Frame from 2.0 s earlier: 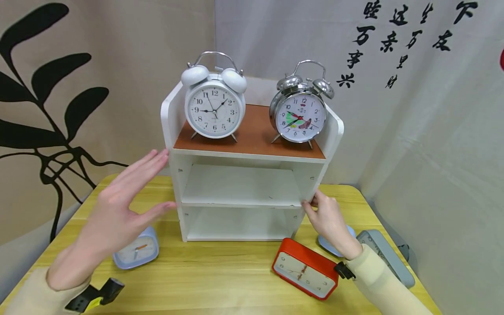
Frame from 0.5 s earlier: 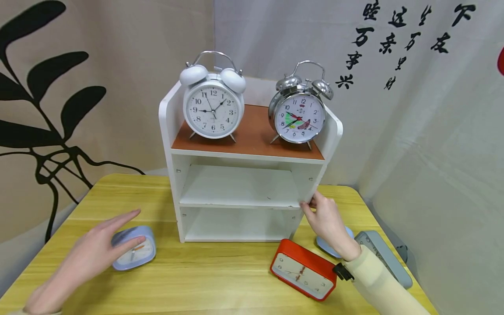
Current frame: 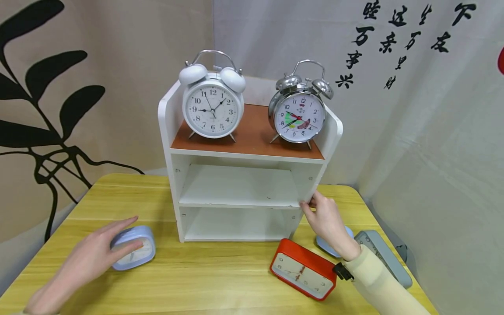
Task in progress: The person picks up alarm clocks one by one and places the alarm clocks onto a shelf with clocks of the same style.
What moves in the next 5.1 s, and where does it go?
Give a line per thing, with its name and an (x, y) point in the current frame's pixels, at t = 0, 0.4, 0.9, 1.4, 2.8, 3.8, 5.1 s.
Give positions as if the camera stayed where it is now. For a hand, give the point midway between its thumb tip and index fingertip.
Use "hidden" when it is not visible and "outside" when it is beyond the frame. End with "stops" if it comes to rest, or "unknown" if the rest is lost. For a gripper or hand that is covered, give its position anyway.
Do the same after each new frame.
small light blue square alarm clock: (132, 248) (132, 248) (132, 248) (132, 247) (170, 235) (203, 204) (213, 188)
left hand: (137, 230) (135, 232) (133, 235) (132, 236) (167, 232) (204, 202) (214, 183)

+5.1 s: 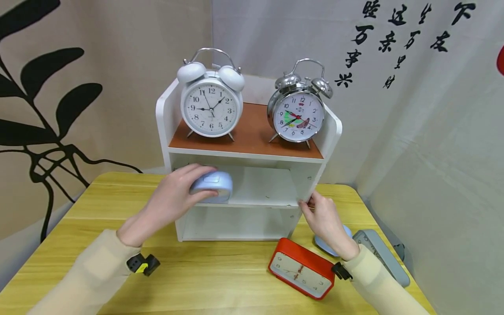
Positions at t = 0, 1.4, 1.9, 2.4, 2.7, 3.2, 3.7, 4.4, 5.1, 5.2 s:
left hand: (212, 182) (219, 174) (219, 172) (219, 172) (218, 171) (218, 170) (212, 181) (186, 182) (155, 179) (153, 179)
right hand: (295, 197) (295, 199) (295, 198) (295, 198) (295, 198) (294, 198) (295, 198) (297, 196) (316, 198) (318, 200)

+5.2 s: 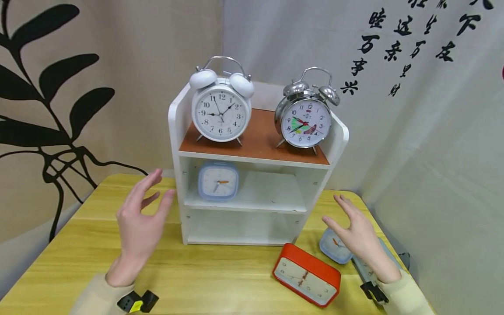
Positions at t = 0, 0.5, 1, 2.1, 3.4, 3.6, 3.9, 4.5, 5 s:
small light blue square alarm clock: (338, 245) (338, 245) (338, 245) (338, 245) (335, 245) (335, 245) (335, 245) (340, 233) (346, 226)
left hand: (163, 181) (166, 185) (172, 187) (179, 193) stops
right hand: (324, 205) (334, 214) (335, 222) (333, 231) (332, 235) (332, 235) (332, 236) (340, 225) (348, 221)

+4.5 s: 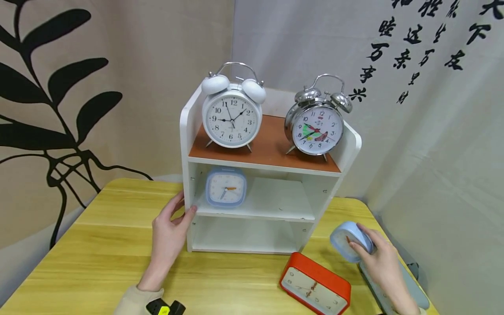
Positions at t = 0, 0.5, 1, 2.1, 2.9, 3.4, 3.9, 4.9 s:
small light blue square alarm clock: (352, 242) (359, 236) (354, 234) (326, 228) (309, 209) (302, 203) (299, 200) (295, 196)
right hand: (348, 233) (358, 229) (355, 232) (322, 227) (305, 208) (296, 200) (291, 196) (288, 190)

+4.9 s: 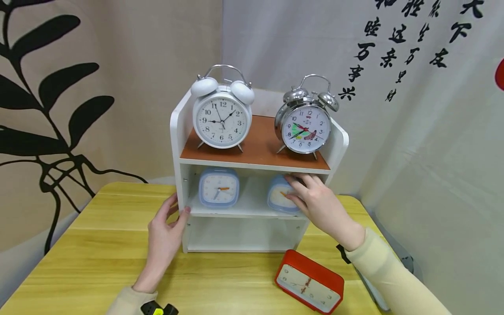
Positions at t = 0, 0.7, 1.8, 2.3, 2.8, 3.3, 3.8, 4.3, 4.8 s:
right hand: (280, 189) (281, 188) (284, 187) (284, 191) (290, 218) (299, 234) (306, 251) (308, 260) (310, 270)

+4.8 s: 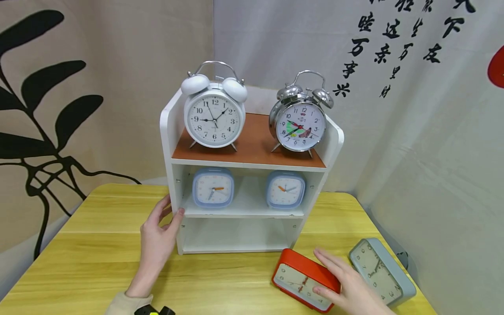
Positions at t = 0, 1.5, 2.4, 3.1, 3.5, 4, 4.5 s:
red rectangular alarm clock: (306, 281) (304, 281) (282, 271) (254, 258) (243, 249) (232, 243) (227, 238)
right hand: (306, 268) (309, 274) (287, 269) (259, 258) (248, 249) (237, 241) (231, 236)

